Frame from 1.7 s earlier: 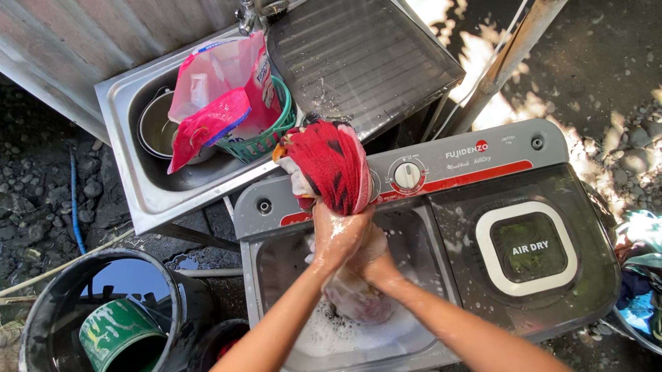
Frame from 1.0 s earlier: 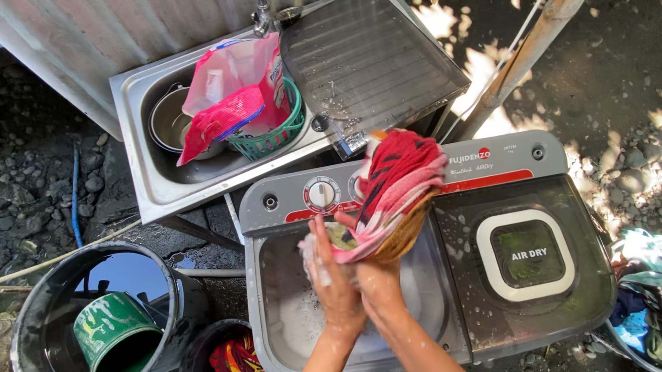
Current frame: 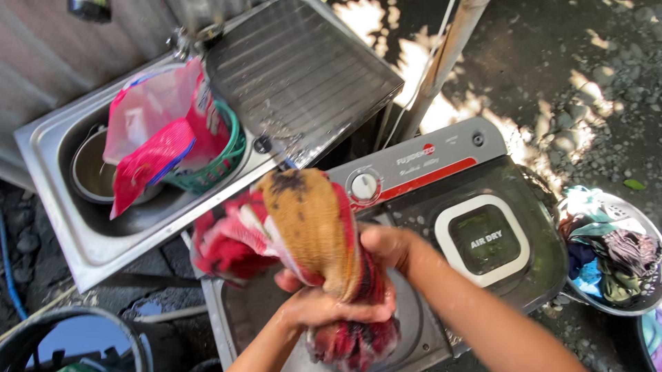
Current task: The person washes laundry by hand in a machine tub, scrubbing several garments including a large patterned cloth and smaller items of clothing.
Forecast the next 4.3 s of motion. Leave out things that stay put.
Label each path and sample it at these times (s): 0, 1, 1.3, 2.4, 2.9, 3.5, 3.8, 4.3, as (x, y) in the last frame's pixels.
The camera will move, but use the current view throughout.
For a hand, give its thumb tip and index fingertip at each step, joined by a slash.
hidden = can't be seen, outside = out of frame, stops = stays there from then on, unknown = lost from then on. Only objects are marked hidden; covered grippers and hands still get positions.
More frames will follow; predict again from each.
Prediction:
large red patterned cloth: (305, 243) (437, 194) (443, 194) (455, 203) (417, 199) (427, 198) (416, 175) (419, 174)
left hand: (384, 319)/(386, 305) (455, 218)/(453, 212) (452, 227)/(444, 206) (379, 263)/(343, 237) (391, 285)/(389, 258) (425, 272)/(431, 251) (403, 214)/(403, 194) (410, 210)/(374, 190)
right hand: (367, 232)/(305, 242) (421, 254)/(385, 256) (414, 260)/(380, 260) (362, 237)/(365, 221) (364, 278)/(363, 255) (398, 234)/(372, 229) (376, 248)/(357, 245) (360, 240)/(364, 224)

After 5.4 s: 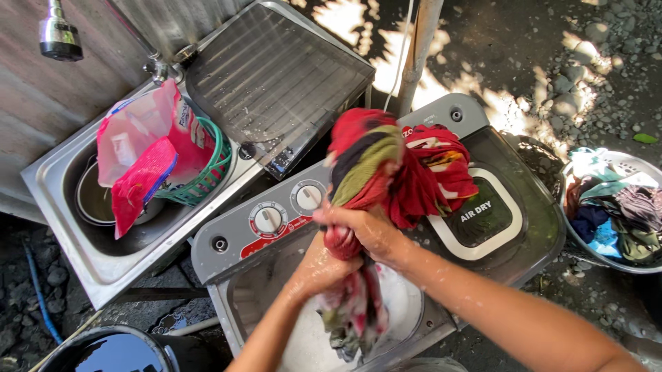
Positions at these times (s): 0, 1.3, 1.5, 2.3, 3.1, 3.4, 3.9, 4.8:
large red patterned cloth: (381, 186) (411, 165) (408, 161) (376, 166) (373, 168) (380, 166) (370, 170) (378, 162)
left hand: (358, 262)/(359, 235) (381, 208)/(375, 197) (377, 204)/(372, 201) (356, 206)/(366, 213) (346, 227)/(352, 221) (363, 235)/(348, 204) (328, 208)/(338, 204) (345, 224)/(330, 219)
right hand: (321, 216)/(329, 213) (424, 159)/(422, 151) (419, 149)/(416, 149) (375, 219)/(347, 219) (372, 226)/(341, 233) (398, 243)/(353, 279) (385, 239)/(362, 239) (313, 290)/(306, 286)

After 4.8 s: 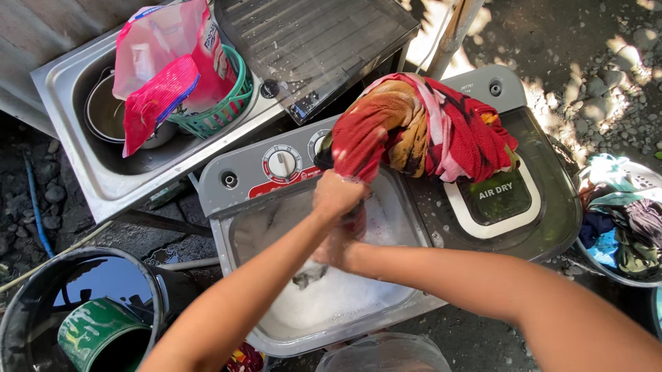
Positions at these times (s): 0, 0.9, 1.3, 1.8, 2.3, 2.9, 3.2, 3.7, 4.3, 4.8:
large red patterned cloth: (409, 132) (397, 146) (384, 144) (411, 150) (418, 146) (383, 152) (225, 210) outside outside (236, 343)
left hand: (365, 191)/(349, 184) (353, 196)/(339, 172) (330, 179)/(337, 180) (384, 200)/(381, 207) (374, 175)/(363, 168) (335, 175)/(314, 163) (45, 312)/(60, 269) outside outside outside/(218, 371)
right hand: (318, 253)/(311, 248) (372, 209)/(352, 206) (377, 211)/(381, 186) (349, 293)/(340, 283) (338, 270)/(334, 266) (470, 179)/(482, 150) (376, 279)/(391, 207) outside outside (217, 357)/(197, 355)

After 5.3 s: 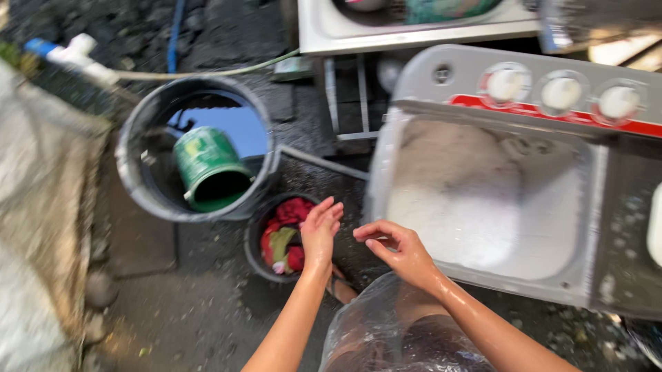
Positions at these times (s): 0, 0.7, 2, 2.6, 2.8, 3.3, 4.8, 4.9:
dark plaid garment: hidden hidden (447, 221) (454, 195) (484, 202) (459, 235) (322, 217) (301, 220)
left hand: (330, 214)/(331, 200) (420, 165)/(434, 158) (468, 172)/(472, 153) (570, 238)/(543, 147) (528, 186)/(522, 167) (590, 240)/(634, 187) (319, 173)/(315, 167) (301, 177)/(290, 176)
right hand: (371, 242)/(361, 235) (408, 157)/(412, 131) (618, 218)/(609, 191) (571, 167)/(553, 158) (640, 191)/(610, 184) (506, 203)/(491, 187) (420, 158)/(411, 156) (428, 166)/(418, 166)

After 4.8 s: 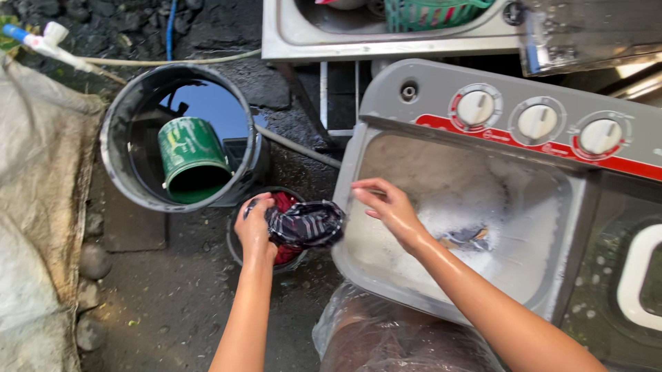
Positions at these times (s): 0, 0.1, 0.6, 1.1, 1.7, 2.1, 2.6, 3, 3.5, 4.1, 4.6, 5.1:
dark plaid garment: (305, 224) (285, 226) (260, 253) stops
gray-lavender garment: (465, 240) (465, 240) (430, 249) (464, 244) (459, 240) (478, 266) (531, 322) (454, 323) (431, 360) (433, 311) (465, 342) (426, 298)
left hand: (269, 199)/(268, 192) (253, 202)/(246, 198) (386, 223)/(395, 190) (417, 260)/(420, 222) (413, 239)/(413, 221) (458, 297)/(452, 266) (470, 244)/(477, 251) (488, 315)/(466, 295) (440, 302)/(443, 267) (468, 318)/(473, 282) (481, 303)/(477, 264) (375, 274)/(370, 224)
right hand: (359, 194)/(355, 189) (377, 197)/(370, 195) (424, 253)/(435, 244) (472, 254)/(465, 255) (451, 279)/(455, 246) (472, 268)/(459, 265) (558, 299)/(547, 265) (441, 285)/(450, 263) (418, 290)/(483, 241) (432, 258)/(451, 236) (461, 298)/(472, 273) (499, 264)/(488, 250)

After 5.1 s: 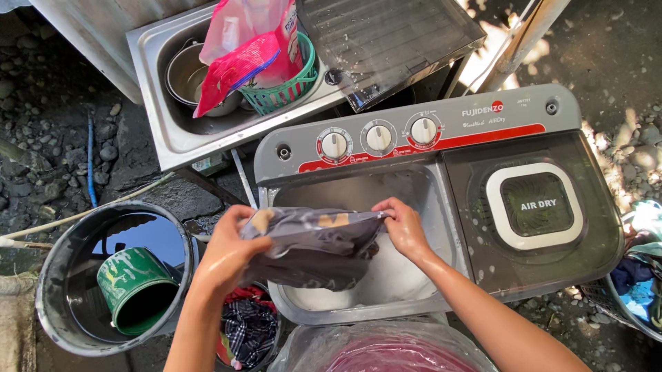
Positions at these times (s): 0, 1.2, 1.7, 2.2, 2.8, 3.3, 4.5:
gray-lavender garment: (313, 246) (359, 243) (364, 242) (357, 218) (364, 213) (365, 224) (363, 203)
left hand: (273, 243)/(264, 216) (351, 227)/(339, 178) (376, 218)/(374, 210) (336, 211)/(336, 200) (360, 228)/(355, 177) (335, 197)/(342, 195) (375, 205)/(369, 187)
right hand: (388, 219)/(378, 213) (392, 220)/(382, 202) (366, 234)/(366, 213) (357, 199)/(346, 175) (365, 209)/(354, 205) (405, 214)/(387, 192) (375, 174)/(381, 168)

